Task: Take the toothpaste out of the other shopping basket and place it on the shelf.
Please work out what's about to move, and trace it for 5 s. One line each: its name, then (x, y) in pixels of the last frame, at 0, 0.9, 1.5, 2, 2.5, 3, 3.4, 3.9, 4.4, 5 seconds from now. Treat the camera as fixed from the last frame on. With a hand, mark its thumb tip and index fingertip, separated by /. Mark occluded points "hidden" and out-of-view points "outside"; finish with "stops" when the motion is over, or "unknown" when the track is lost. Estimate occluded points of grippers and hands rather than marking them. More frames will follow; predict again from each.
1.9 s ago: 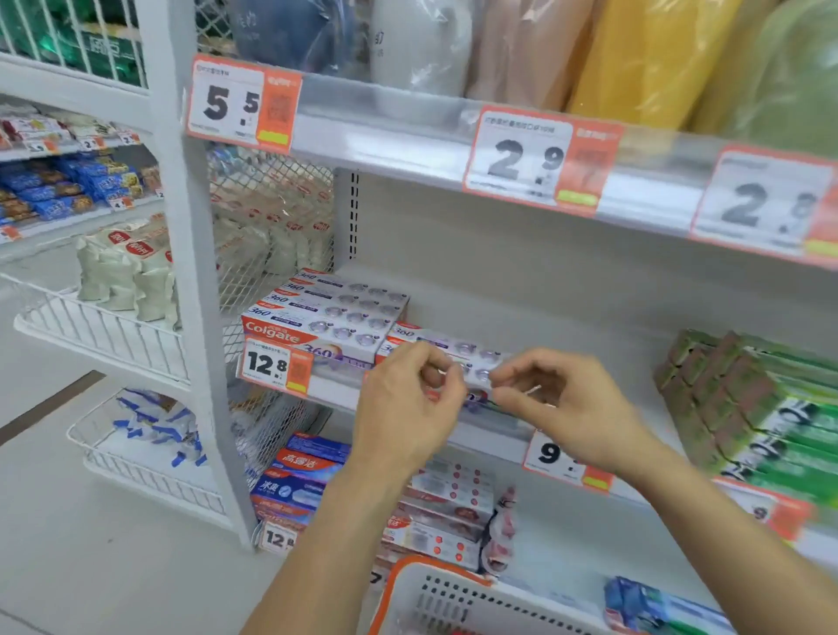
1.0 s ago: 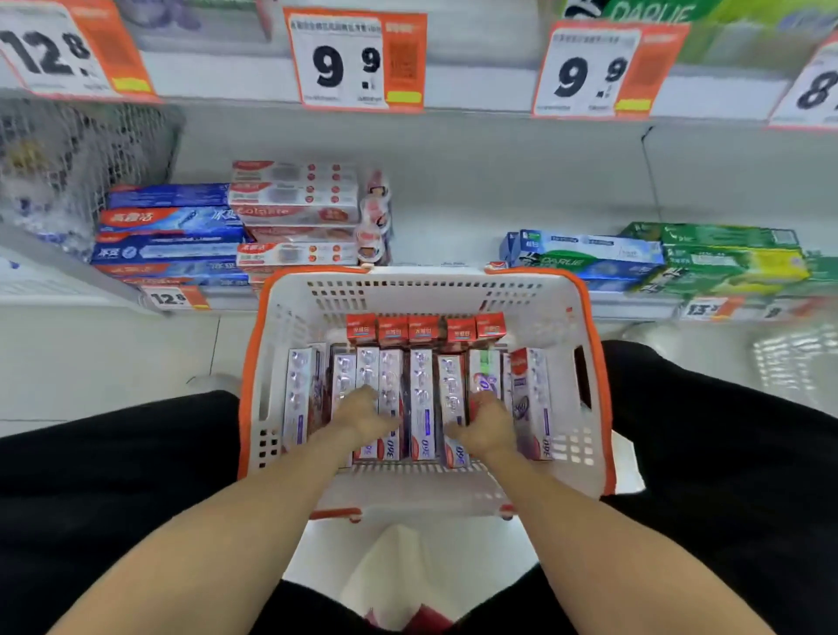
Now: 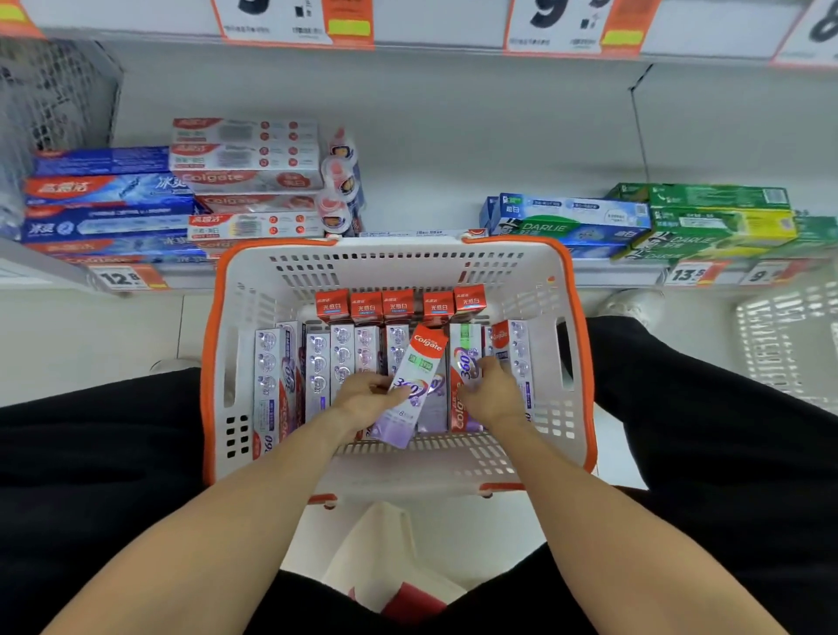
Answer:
Colgate 360 toothpaste box with green label: (466, 376) (440, 321) (350, 195) (350, 177) (324, 234) outside outside outside outside outside
Colgate 360 toothpaste box with green label: (411, 386) (355, 406) hidden (18, 6) outside hidden outside outside outside hidden
left hand: (411, 394)/(401, 390) (414, 393)/(418, 354) (336, 230)/(328, 162) (280, 175)/(299, 156) (299, 253)/(292, 177) outside outside outside outside outside
right hand: (458, 390)/(475, 371) (419, 372)/(439, 329) (302, 303)/(351, 161) (300, 249)/(357, 150) (309, 259)/(343, 200) outside outside outside outside unknown

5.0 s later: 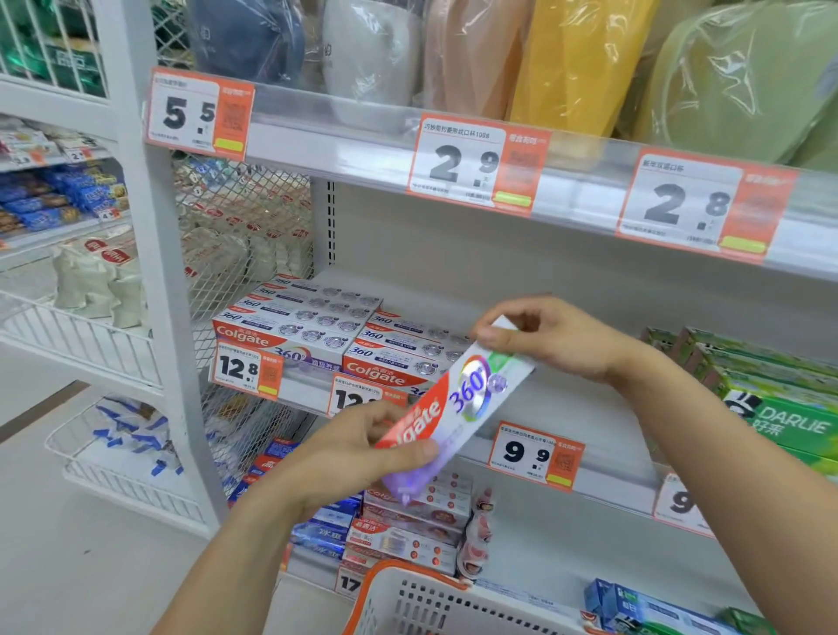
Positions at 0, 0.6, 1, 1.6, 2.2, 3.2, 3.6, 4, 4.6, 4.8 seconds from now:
Colgate 360 toothpaste box with green label: (452, 408) (469, 275) (445, 315) (432, 318) stops
left hand: (446, 455)/(425, 426) (413, 382)/(380, 337) (412, 387)/(391, 343) (405, 396)/(390, 344) (479, 632)/(476, 625) outside outside outside outside outside
right hand: (475, 334)/(471, 343) (506, 286)/(511, 263) (474, 329)/(479, 307) (483, 331)/(481, 310) outside outside outside outside outside outside

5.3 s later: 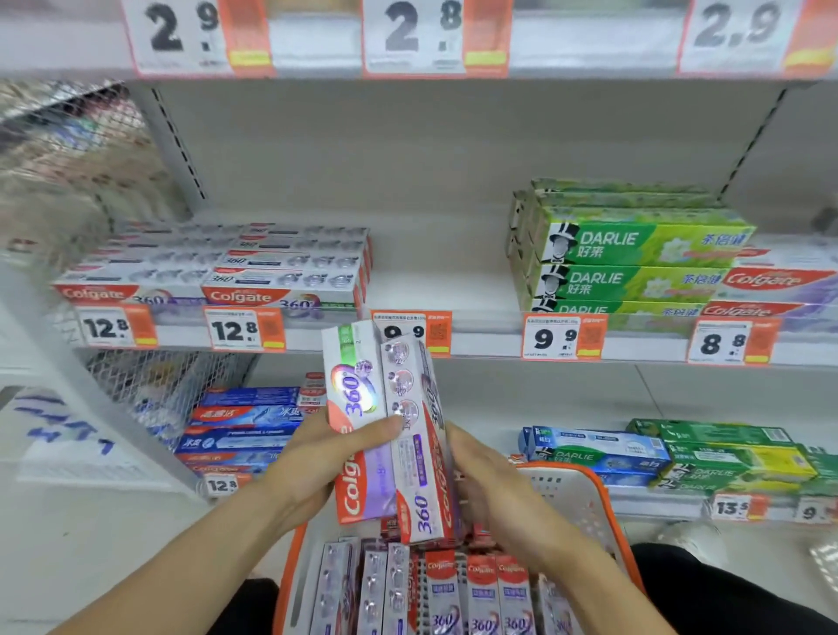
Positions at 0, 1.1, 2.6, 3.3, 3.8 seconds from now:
Colgate 360 toothpaste box with purple label: (419, 439) (294, 403) (188, 188) (213, 218) (186, 214)
Colgate 360 toothpaste box with green label: (359, 422) (254, 388) (126, 296) (110, 269) (178, 303)
left hand: (402, 433)/(398, 407) (299, 418)/(289, 378) (157, 292)/(117, 296) (129, 268)/(108, 262) (166, 333)/(200, 274)
right hand: (435, 436)/(408, 430) (326, 336)/(327, 287) (224, 205)/(234, 176) (216, 221)/(236, 217) (188, 204)/(202, 222)

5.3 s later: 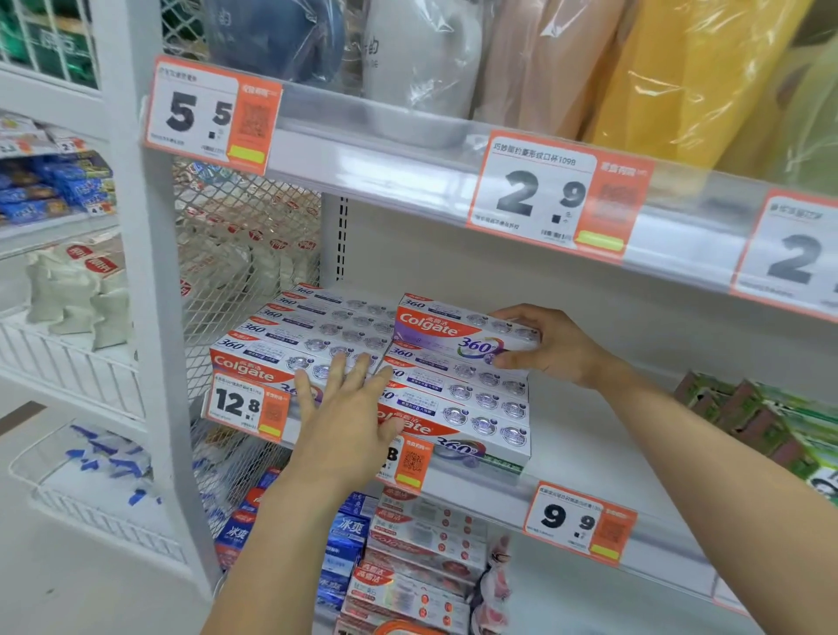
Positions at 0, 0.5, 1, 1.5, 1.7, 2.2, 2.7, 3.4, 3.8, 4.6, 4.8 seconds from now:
Colgate 360 toothpaste box with purple label: hidden hidden outside outside outside outside outside (515, 633) outside (414, 633) (388, 605)
left hand: (401, 405)/(389, 349) (416, 392)/(417, 372) outside outside outside outside outside outside/(551, 629) outside outside/(462, 613) outside/(440, 575)
right hand: (498, 365)/(494, 324) (546, 361)/(567, 311) outside outside outside outside outside outside outside (509, 606)/(512, 576) (483, 603)/(508, 542)

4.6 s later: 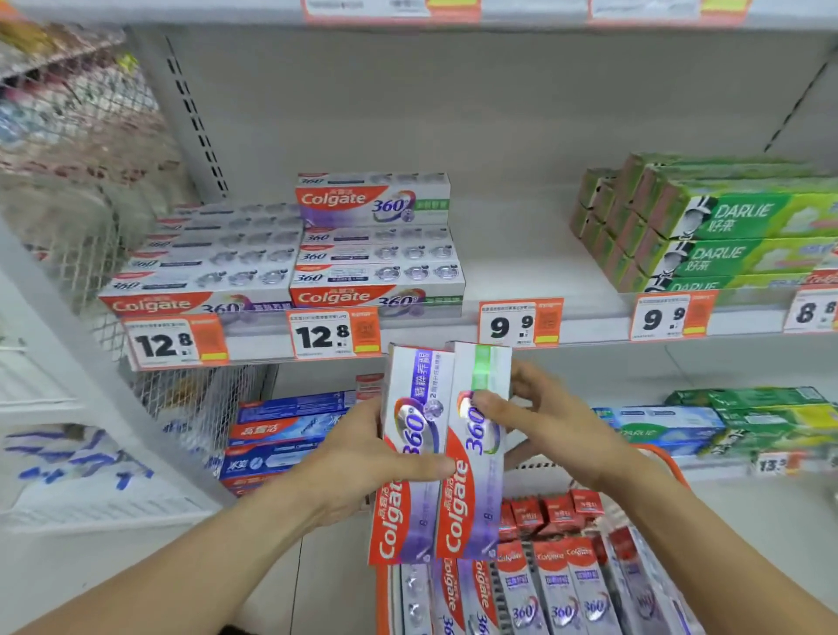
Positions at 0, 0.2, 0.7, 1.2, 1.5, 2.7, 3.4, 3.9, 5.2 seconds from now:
Colgate 360 toothpaste box with green label: (474, 452) (447, 457) (455, 256) (375, 214) (376, 214) (348, 211) stops
Colgate 360 toothpaste box with purple label: (411, 454) (382, 445) (281, 365) (271, 368) (274, 352) (252, 377) (187, 210) (198, 175) (222, 166)
left hand: (451, 475)/(443, 422) (414, 470)/(417, 404) (285, 330)/(287, 317) (271, 327)/(275, 316) (279, 310)/(284, 303) (289, 355)/(296, 328) (132, 260)/(96, 243) (219, 310)/(204, 276) (201, 308)/(206, 281)
right hand: (475, 397)/(476, 382) (454, 403)/(465, 357) (511, 235)/(546, 193) (415, 209)/(428, 172) (409, 216)/(387, 190) (256, 309)/(247, 281) (221, 236)/(252, 210) (233, 174)/(240, 139) (248, 163)/(257, 141)

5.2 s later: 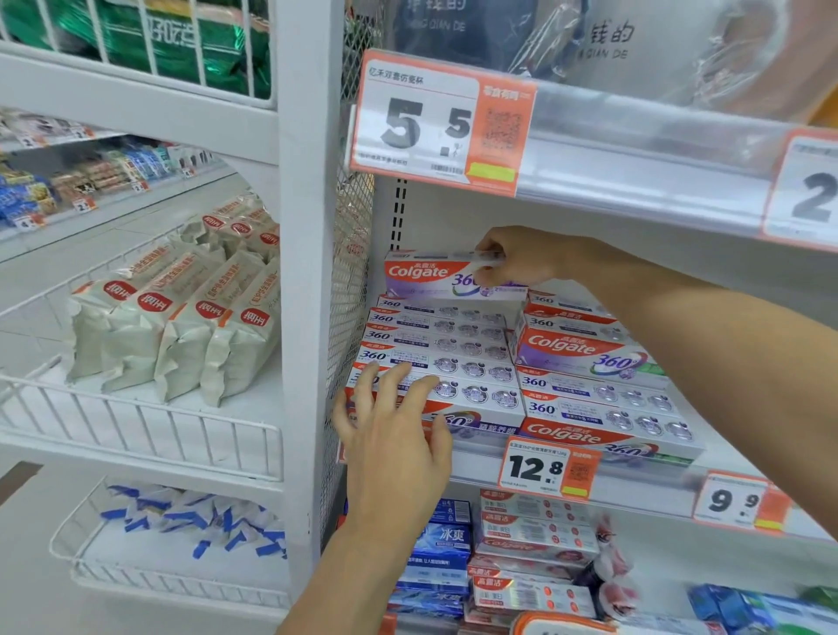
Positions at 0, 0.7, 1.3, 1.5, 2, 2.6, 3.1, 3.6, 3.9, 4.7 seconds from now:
Colgate 360 toothpaste box with green label: hidden hidden hidden hidden hidden (567, 327) (567, 327) (571, 329) (591, 322) (599, 316)
Colgate 360 toothpaste box with green label: (574, 305) (574, 305) (574, 305) (574, 305) (614, 323) (662, 344) (709, 328) (696, 329) (686, 332) (669, 327)
Colgate 360 toothpaste box with green label: (589, 348) (589, 348) (589, 348) (589, 348) (589, 348) (591, 371) (600, 368) (595, 371) (592, 370) (597, 358)
Colgate 360 toothpaste box with purple label: (454, 276) (438, 292) (448, 294) stops
left hand: (438, 418)/(435, 386) (439, 417)/(437, 383) (440, 420)/(437, 385) (441, 419)/(437, 386) (459, 412)/(442, 380) (580, 369)/(542, 303) (574, 370)/(569, 337) (570, 371)/(559, 333) (566, 370)/(553, 330) (574, 344)/(526, 315)
right hand: (475, 277)/(478, 257) (458, 307)/(457, 277) (469, 316)/(467, 278) (467, 315)/(466, 278) (471, 295)/(474, 271) (632, 388)/(615, 343) (629, 321)/(626, 318) (620, 353)/(620, 331) (641, 337)/(646, 312) (665, 375)/(645, 324)

